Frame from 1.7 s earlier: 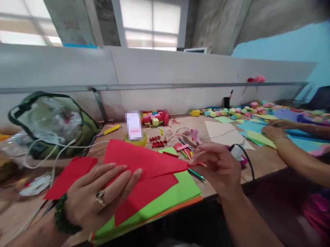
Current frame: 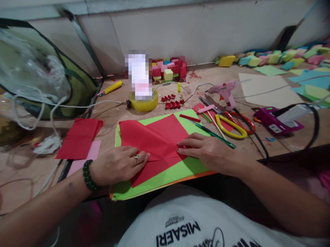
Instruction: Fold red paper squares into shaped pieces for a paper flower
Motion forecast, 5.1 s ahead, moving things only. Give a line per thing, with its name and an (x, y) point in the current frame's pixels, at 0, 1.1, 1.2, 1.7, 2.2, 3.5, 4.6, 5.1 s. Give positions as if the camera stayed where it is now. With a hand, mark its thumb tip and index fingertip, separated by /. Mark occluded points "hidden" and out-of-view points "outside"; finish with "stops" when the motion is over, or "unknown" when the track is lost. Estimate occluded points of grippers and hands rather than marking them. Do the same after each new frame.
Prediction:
red paper sheet: (148, 143) (151, 143) (150, 143) (149, 141) (146, 136) (172, 152) (190, 133) (184, 158)
left hand: (141, 158)/(149, 157) (152, 156)/(156, 154) (153, 155)/(158, 154) (158, 160)/(172, 146) (151, 154)/(164, 145) (169, 142)/(161, 145) (152, 146)/(172, 139) (155, 149)/(160, 150)
right hand: (192, 151)/(177, 153) (197, 149)/(181, 153) (199, 150)/(183, 155) (194, 156)/(181, 150) (190, 148)/(182, 145) (194, 120)/(200, 92) (226, 122)/(235, 108) (266, 111)/(260, 117)

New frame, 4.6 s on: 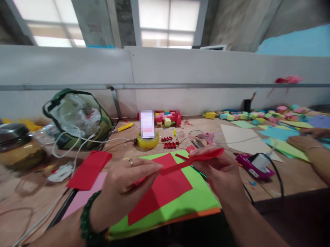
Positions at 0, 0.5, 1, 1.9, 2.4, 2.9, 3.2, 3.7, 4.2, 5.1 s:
red paper sheet: (175, 167) (173, 184) (168, 185) (148, 175) (147, 173) (147, 172) (146, 172) (151, 175) (147, 172) (152, 175)
left hand: (154, 174)/(165, 169) (155, 177)/(158, 179) (156, 172)/(157, 179) (139, 189)/(147, 189) (153, 198)/(154, 188) (165, 194)/(176, 183) (172, 214)/(174, 184) (158, 209)/(159, 176) (161, 194)/(172, 183) (149, 180)/(152, 165)
right hand: (193, 162)/(197, 155) (207, 158)/(210, 161) (206, 155)/(207, 157) (183, 185)/(179, 188) (186, 185)/(179, 187) (187, 186)/(179, 189) (186, 188)/(180, 190) (188, 187)/(181, 190) stops

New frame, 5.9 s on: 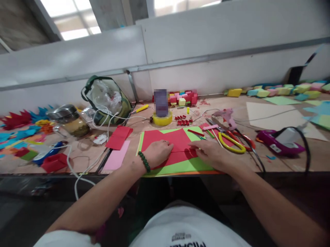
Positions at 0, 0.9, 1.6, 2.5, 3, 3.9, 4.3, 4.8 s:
red paper sheet: (168, 142) (167, 122) (175, 140) (164, 144) (168, 148) (167, 144) (168, 147) (167, 148)
left hand: (171, 152)/(172, 150) (148, 130)/(145, 129) (170, 143)/(169, 144) (169, 161)/(165, 149) (170, 162)/(164, 149) (168, 163)/(164, 149) (172, 173)/(169, 154) (156, 146)/(150, 135)
right hand: (198, 149)/(188, 146) (192, 143)/(190, 148) (186, 145)/(187, 141) (174, 156)/(168, 154) (200, 166)/(198, 170) (204, 157)/(197, 163) (172, 145)/(174, 135) (176, 147)/(172, 128)

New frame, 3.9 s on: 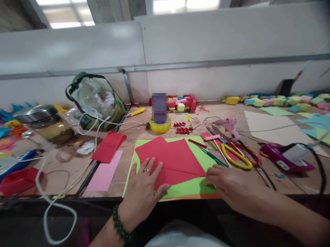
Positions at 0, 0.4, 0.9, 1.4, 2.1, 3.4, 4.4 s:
red paper sheet: (166, 158) (166, 161) (165, 162) (166, 162) (170, 147) (166, 159) (167, 157)
left hand: (167, 183)/(162, 163) (172, 196)/(168, 171) (153, 160)/(145, 145) (156, 161)/(149, 150) (147, 154)/(152, 155) (155, 163)/(143, 170) (157, 160)/(145, 168)
right hand: (209, 177)/(202, 183) (171, 158)/(173, 145) (175, 161)/(170, 137) (175, 158)/(169, 138) (183, 140)/(180, 142) (180, 162)/(180, 149) (182, 159)/(180, 145)

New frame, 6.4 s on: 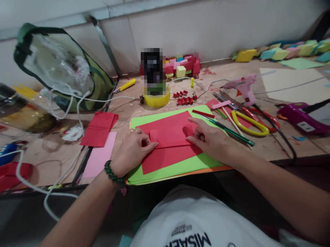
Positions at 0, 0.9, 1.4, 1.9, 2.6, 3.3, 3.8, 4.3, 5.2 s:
red paper sheet: (171, 137) (170, 136) (170, 134) (171, 135) (181, 135) (193, 148) (184, 143) (174, 140) (171, 143)
left hand: (157, 142)/(147, 150) (156, 144)/(146, 143) (159, 152)/(164, 147) (151, 154)/(157, 148) (165, 150)/(167, 147) (169, 141)/(168, 135) (157, 138)/(159, 141) (150, 159)/(164, 152) (158, 182)/(159, 155)
right hand: (190, 136)/(186, 119) (190, 137)/(184, 125) (181, 149)/(173, 147) (201, 151)/(191, 153) (209, 146)/(198, 152) (215, 133)/(208, 110) (212, 132)/(207, 120) (200, 139)/(194, 145) (199, 157)/(189, 154)

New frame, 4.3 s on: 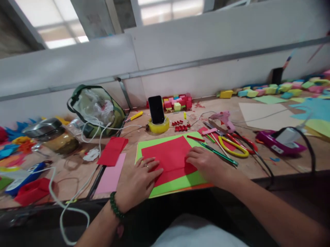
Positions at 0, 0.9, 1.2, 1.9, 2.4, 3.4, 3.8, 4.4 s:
red paper sheet: (172, 160) (169, 163) (170, 164) (175, 161) (183, 170) stops
green craft knife: (219, 154) (219, 154) (219, 154) (242, 156) (224, 174) (224, 190) (224, 190) (245, 179)
left hand: (153, 176)/(164, 170) (158, 200)/(160, 174) (157, 207)/(159, 175) (180, 171)/(171, 154) (185, 168)/(175, 167) (190, 177)/(198, 166) unknown
right hand: (191, 159)/(187, 164) (191, 174)/(183, 172) (191, 178)/(185, 175) (251, 162)/(245, 160) (234, 177)/(228, 174) (239, 195)/(229, 190) (239, 195)/(228, 190) (263, 188)/(256, 181)

